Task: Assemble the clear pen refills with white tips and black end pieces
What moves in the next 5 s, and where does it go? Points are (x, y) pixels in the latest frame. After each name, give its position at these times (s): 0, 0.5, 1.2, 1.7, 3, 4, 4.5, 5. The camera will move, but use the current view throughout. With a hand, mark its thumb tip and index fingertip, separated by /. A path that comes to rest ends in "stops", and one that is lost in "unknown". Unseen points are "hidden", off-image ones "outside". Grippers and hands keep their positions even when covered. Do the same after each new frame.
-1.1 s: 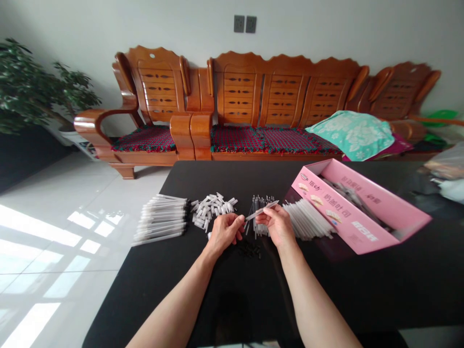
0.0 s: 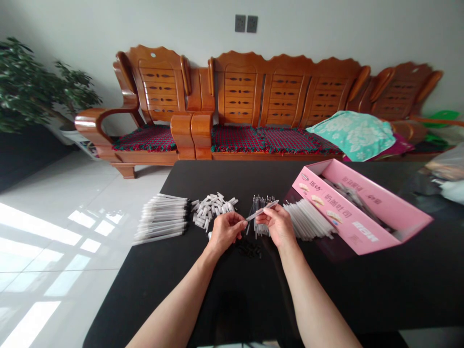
translucent pen barrel: (262, 210) (264, 210) (262, 214) (272, 208) (258, 213) (245, 209) (161, 220) hidden
white pen cap: hidden hidden hidden (219, 213) (240, 218) (230, 212) hidden hidden
small black pen tip: (245, 220) (249, 224) (269, 221) (285, 219) hidden hidden hidden hidden
left hand: (249, 220)/(244, 224) (237, 214)/(233, 211) (217, 231)/(219, 230) (221, 214)/(223, 211) (244, 217)/(242, 221) (234, 212)/(237, 214) (140, 223)/(143, 220) (146, 217)/(147, 212)
right hand: (264, 209)/(267, 210) (266, 209)/(268, 209) (263, 210)/(261, 204) (272, 209)/(268, 202) (258, 211)/(256, 211) (263, 208)/(259, 206) (272, 204)/(267, 201) unknown

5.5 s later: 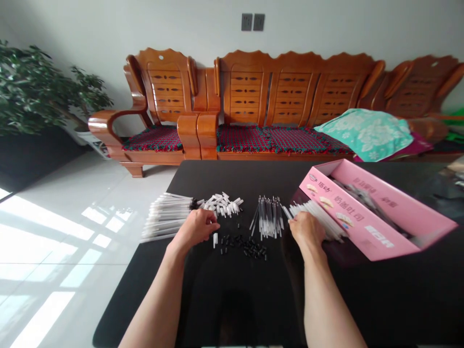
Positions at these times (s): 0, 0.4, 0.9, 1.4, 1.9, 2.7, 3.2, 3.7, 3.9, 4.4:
translucent pen barrel: (289, 216) (283, 216) (280, 212) (277, 209) (278, 208) (285, 203) (292, 203) (275, 206) (269, 210) (281, 206)
thin black ink refill: hidden hidden (249, 219) (249, 219) (249, 220) (248, 222) (249, 220) (260, 219) (260, 225) hidden
left hand: (219, 225)/(217, 228) (218, 233)/(220, 232) (225, 222)/(226, 222) (234, 213)/(236, 212) (251, 214)/(249, 213) (246, 220)/(248, 223) (247, 223)/(250, 224) (259, 229)/(260, 221) (262, 228)/(259, 217) (244, 223)/(246, 223)
right hand: (291, 220)/(294, 221) (282, 217)/(285, 222) (282, 208)/(281, 214) (278, 206)/(278, 211) (279, 205)/(279, 210) (285, 204)/(286, 203) (290, 203)/(293, 204) (275, 208)/(277, 208) (269, 212)/(270, 210) (283, 207)/(284, 205)

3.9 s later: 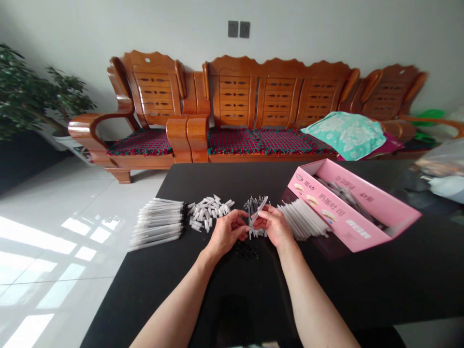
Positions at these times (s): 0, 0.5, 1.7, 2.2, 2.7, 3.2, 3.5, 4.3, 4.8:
translucent pen barrel: (258, 211) (270, 206) (268, 207) (263, 209) stops
left hand: (252, 228)/(249, 218) (235, 224)/(237, 225) (240, 216)/(238, 217) (243, 217)/(243, 218) (245, 218)/(243, 218) (246, 218)/(242, 219) (247, 218)/(241, 216) (246, 217)/(242, 225) (248, 220)/(242, 218)
right hand: (258, 212)/(260, 211) (272, 207)/(272, 205) (268, 208)/(269, 207) (262, 211)/(265, 207) (260, 211)/(264, 208) stops

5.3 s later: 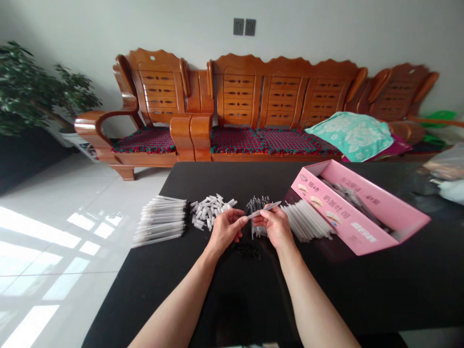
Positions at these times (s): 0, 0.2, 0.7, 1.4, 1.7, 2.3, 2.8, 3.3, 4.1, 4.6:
translucent pen barrel: (263, 210) (262, 211) (260, 211) (263, 211) (263, 208) (261, 210) (259, 210) (259, 211) (261, 213) (217, 194)
white pen cap: hidden hidden hidden hidden (229, 213) (236, 213) (239, 217) (241, 217) (246, 219) (203, 201)
left hand: (249, 217)/(246, 218) (250, 220)/(246, 229) (219, 206)/(220, 205) (228, 215)/(233, 210) (230, 214)/(231, 213) (240, 211)/(238, 214) (243, 214)/(241, 217) (246, 215)/(246, 217) (249, 219)/(250, 225) (203, 204)/(203, 204)
right hand: (261, 212)/(265, 208) (260, 212)/(264, 209) (261, 212)/(258, 207) (262, 214)/(259, 207) (265, 208)/(263, 207) (266, 207)/(267, 207) (264, 209)/(265, 208) (264, 209)/(264, 208) (263, 209)/(263, 211) (269, 204)/(265, 205)

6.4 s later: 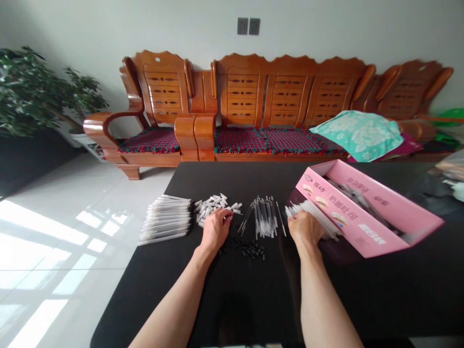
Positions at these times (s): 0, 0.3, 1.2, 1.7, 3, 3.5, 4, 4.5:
translucent pen barrel: (289, 214) (285, 213) (271, 210) (288, 205) (264, 213) (273, 209) (270, 210) (265, 210)
thin black ink refill: (244, 219) (246, 219) (245, 204) (249, 214) (251, 223) hidden hidden hidden
left hand: (230, 216)/(234, 216) (241, 221)/(243, 220) (237, 215)/(237, 217) (245, 227)/(245, 230) (255, 225)/(251, 219) (236, 219)/(238, 219) (246, 223)/(245, 225) (252, 223)/(246, 224)

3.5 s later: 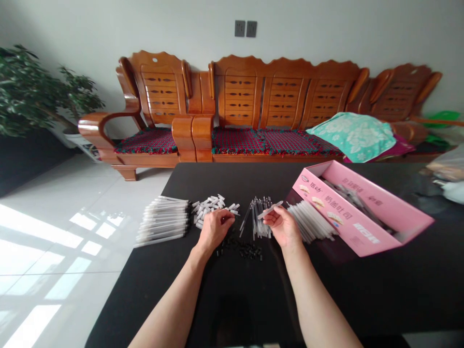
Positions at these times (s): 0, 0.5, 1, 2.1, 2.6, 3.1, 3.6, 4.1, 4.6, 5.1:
translucent pen barrel: (270, 209) (267, 210) (262, 211) stops
left hand: (234, 219)/(235, 219) (244, 224)/(242, 226) (249, 223)/(243, 224) (246, 216)/(243, 222) (247, 222)/(244, 227) (247, 220)/(245, 229) (248, 220)/(244, 227) (249, 222)/(244, 224) (248, 219)/(244, 218) (246, 218)/(246, 223)
right hand: (274, 208)/(273, 208) (270, 208)/(271, 209) (265, 209)/(267, 210) stops

